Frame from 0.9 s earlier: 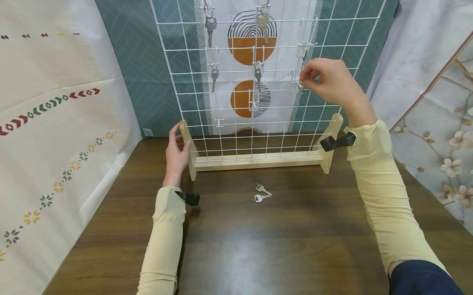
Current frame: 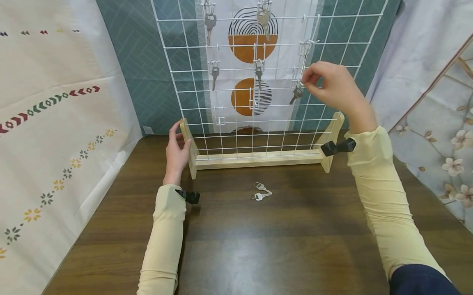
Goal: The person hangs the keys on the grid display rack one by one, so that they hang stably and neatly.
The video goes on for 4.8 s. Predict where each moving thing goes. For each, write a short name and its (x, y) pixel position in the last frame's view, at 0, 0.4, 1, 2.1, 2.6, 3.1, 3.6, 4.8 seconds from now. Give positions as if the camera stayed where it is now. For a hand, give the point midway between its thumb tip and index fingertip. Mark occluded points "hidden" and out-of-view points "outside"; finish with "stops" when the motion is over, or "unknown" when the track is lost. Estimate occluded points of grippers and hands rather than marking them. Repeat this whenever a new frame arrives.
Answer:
silver key on a ring: (262, 188) (262, 188) (262, 188) (262, 186) (262, 178) (259, 159) (258, 116) (253, 111)
right hand: (305, 82) (288, 113) (260, 165) (257, 183) (259, 173) (258, 154) (258, 106) (257, 108)

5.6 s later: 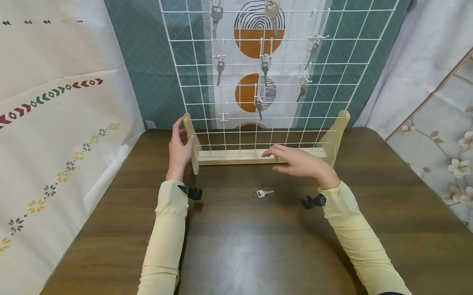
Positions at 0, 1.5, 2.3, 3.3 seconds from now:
silver key on a ring: (262, 193) (261, 198) (236, 150) (225, 126)
right hand: (267, 163) (254, 192) (231, 142) (222, 117)

